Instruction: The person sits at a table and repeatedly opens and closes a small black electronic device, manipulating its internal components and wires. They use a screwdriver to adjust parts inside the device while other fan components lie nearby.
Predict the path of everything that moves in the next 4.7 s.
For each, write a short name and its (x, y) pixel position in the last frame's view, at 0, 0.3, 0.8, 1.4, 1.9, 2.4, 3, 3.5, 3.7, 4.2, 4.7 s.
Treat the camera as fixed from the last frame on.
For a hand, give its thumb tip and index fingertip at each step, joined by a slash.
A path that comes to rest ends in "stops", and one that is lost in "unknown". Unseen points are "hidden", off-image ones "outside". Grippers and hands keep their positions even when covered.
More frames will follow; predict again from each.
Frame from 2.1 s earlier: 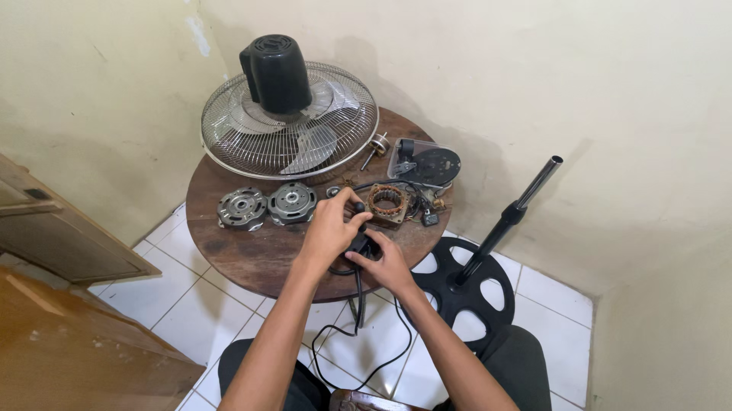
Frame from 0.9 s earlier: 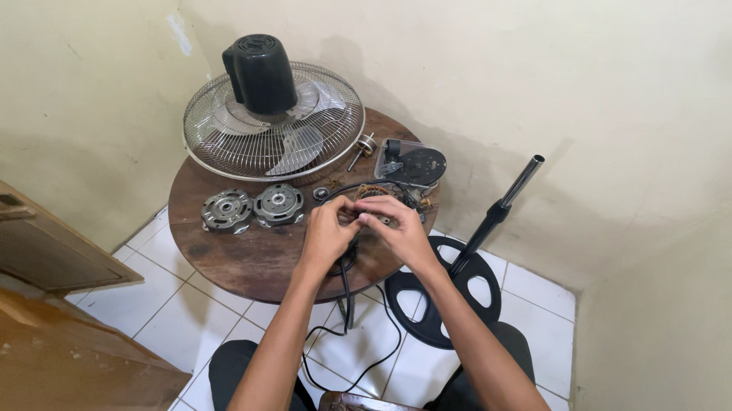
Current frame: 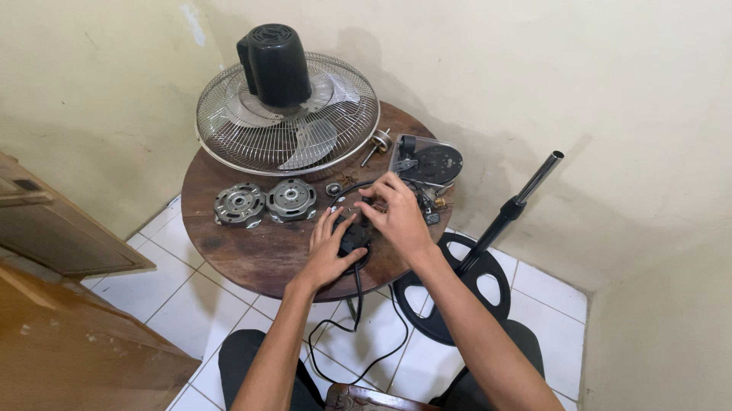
black plastic fan housing with cord: (355, 242) (352, 246) (354, 249) (358, 249) (360, 251) (370, 251) (357, 251) stops
black-handled screwdriver: (361, 213) (359, 215) (356, 218) (350, 221) (355, 228) (359, 228) (347, 228) stops
left hand: (366, 254)/(353, 216) (362, 261)/(354, 222) (366, 240)/(356, 230) (362, 234)/(356, 223) (363, 243)/(358, 234) (367, 242)/(354, 220) (355, 243)/(350, 230) (355, 247)/(352, 230) (350, 239)/(346, 209) (352, 238)/(353, 203) (355, 240)/(356, 205)
right hand: (359, 204)/(365, 191) (358, 212)/(351, 187) (357, 224)/(348, 207) (364, 228)/(341, 209) (379, 251)/(356, 222) (367, 267)/(375, 228) (371, 260)/(360, 240) (361, 274)/(356, 241) (357, 264)/(352, 224) (348, 268)/(355, 228) (346, 268)/(351, 230)

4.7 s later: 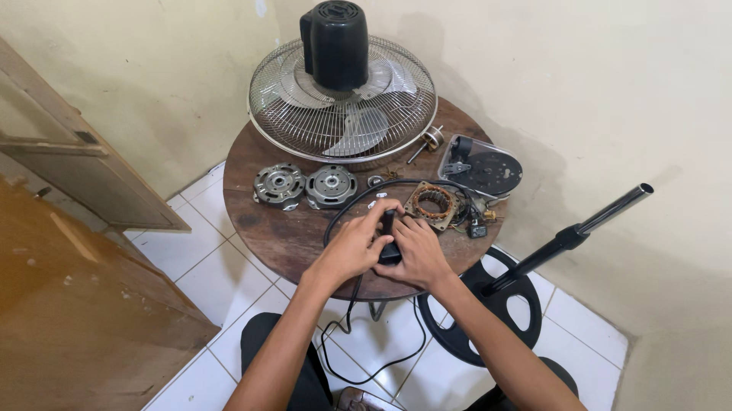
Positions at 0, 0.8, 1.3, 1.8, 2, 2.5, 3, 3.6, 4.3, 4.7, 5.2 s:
black plastic fan housing with cord: (390, 250) (389, 247) (397, 244) (402, 242) (403, 239) (405, 240) (400, 244) (403, 241) (401, 242) stops
left hand: (391, 240)/(398, 205) (390, 240)/(395, 207) (388, 237)/(390, 208) (404, 218)/(393, 210) (405, 219)/(383, 212) (405, 232)/(405, 207) (400, 223)/(407, 208) (403, 219)/(407, 203) (407, 222)/(400, 212) (400, 223)/(403, 210) (401, 221)/(409, 206)
right hand: (375, 266)/(385, 228) (381, 257)/(382, 227) (382, 258)/(393, 228) (385, 259)/(394, 232) (383, 260)/(387, 243) (381, 254)/(386, 246) (377, 257)/(390, 242) (382, 249)/(385, 244) stops

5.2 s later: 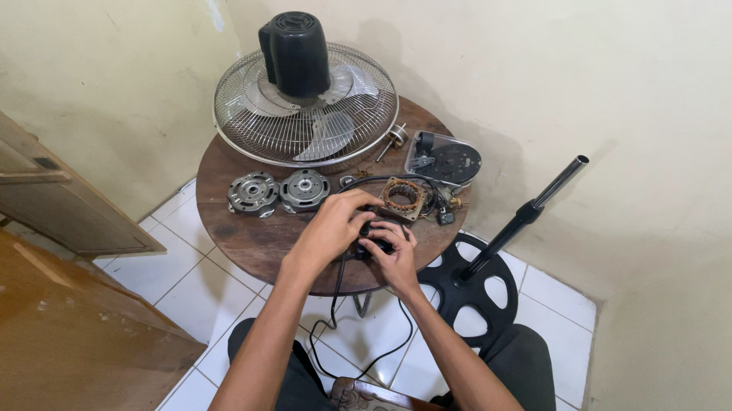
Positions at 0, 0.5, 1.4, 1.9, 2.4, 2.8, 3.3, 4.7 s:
black plastic fan housing with cord: (376, 240) (382, 241) (374, 235) (368, 234) (370, 228) (376, 227) (388, 227) (394, 221)
black-handled screwdriver: (365, 215) (361, 216) (354, 226) (341, 251) (341, 257) (345, 257) (357, 252) (354, 237)
left hand: (375, 214)/(381, 198) (378, 221)/(356, 209) (360, 232)/(350, 220) (327, 259)/(340, 246) (347, 263)/(348, 248) (355, 262)/(361, 250) (363, 256)/(362, 243) (345, 221)/(332, 217)
right hand: (363, 244)/(366, 239) (363, 245)/(366, 238) (357, 261)/(395, 211) (373, 231)/(375, 219) (362, 239)/(372, 220) (365, 243)/(378, 218) (376, 234)/(392, 213) (379, 224)/(397, 215)

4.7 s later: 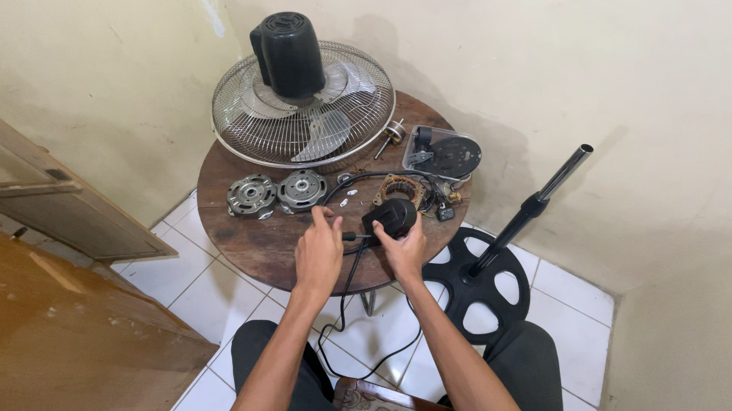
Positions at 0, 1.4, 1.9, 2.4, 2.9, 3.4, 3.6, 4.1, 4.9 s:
black plastic fan housing with cord: (390, 219) (396, 218) (398, 220) (394, 221) (395, 221) (401, 216) (402, 217) (397, 223) (405, 218)
black-handled screwdriver: (349, 236) (361, 240) (358, 238) (359, 241) (365, 233) (365, 239) (370, 238) (364, 242) (377, 248)
left hand: (339, 221)/(327, 216) (363, 246)/(368, 232) (366, 239)/(367, 233) (366, 245)/(366, 239) (361, 251)/(372, 237) (370, 241)/(369, 236) (369, 247)/(371, 232) (366, 242)/(370, 235) (382, 252)/(382, 238)
right hand: (374, 222)/(394, 212) (381, 222)/(400, 210) (384, 222)/(404, 210) (381, 227)/(399, 210) (382, 227)/(399, 211) (389, 222)/(404, 210) (390, 222)/(406, 211) (384, 235)/(396, 220) (395, 227)/(404, 212)

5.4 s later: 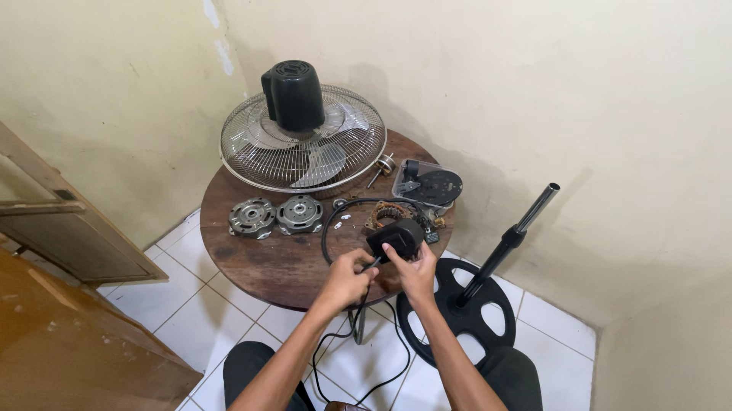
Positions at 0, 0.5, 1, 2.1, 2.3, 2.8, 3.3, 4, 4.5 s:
left hand: (373, 273)/(371, 264) (371, 260)/(374, 246) (368, 258)/(364, 263) (367, 280)/(370, 275) (372, 277)/(371, 263) (372, 268)/(369, 266) (366, 259)/(377, 254) (368, 283)/(381, 258) (367, 263)/(374, 257)
right hand: (387, 247)/(395, 235) (385, 255)/(390, 245) (383, 254)/(390, 246) (386, 253)/(392, 250) (389, 256)/(396, 249) (391, 258)/(402, 245) (395, 253)/(405, 240) (396, 250)/(401, 240) (386, 251)/(391, 243)

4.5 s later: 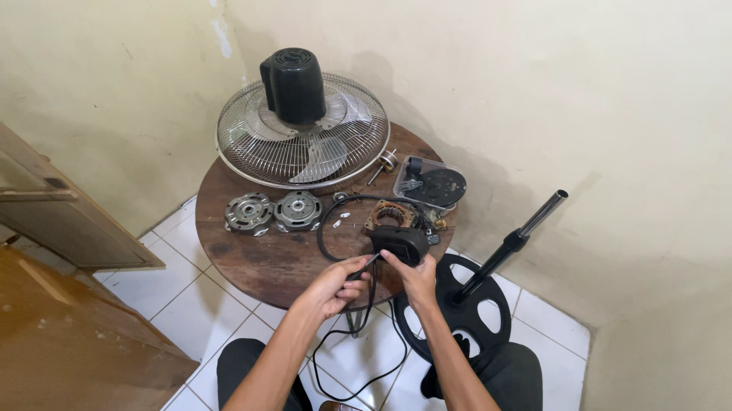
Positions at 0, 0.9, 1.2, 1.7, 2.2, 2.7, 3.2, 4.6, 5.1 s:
black plastic fan housing with cord: (399, 244) (399, 231) (394, 228) (399, 238) (402, 241) (390, 241) (398, 249) (401, 251) (408, 247)
black-handled screwdriver: (359, 272) (355, 267) (367, 262) (369, 259) (362, 265) (370, 264) (360, 276) (376, 270) (371, 264)
left hand: (366, 264)/(373, 258) (368, 248)/(373, 250) (376, 266)/(373, 256) (373, 264)/(373, 251) (370, 267)/(371, 257) (370, 271)/(371, 263) (365, 266)/(376, 262) (373, 283)/(378, 269) (372, 270)/(372, 257)
right hand: (385, 254)/(391, 245) (389, 236)/(393, 228) (383, 231)/(385, 231) (398, 234)/(396, 237) (402, 235)/(398, 237) (381, 247)/(388, 240) (386, 260)/(398, 246) (388, 255)/(397, 247) (395, 251)/(404, 242)

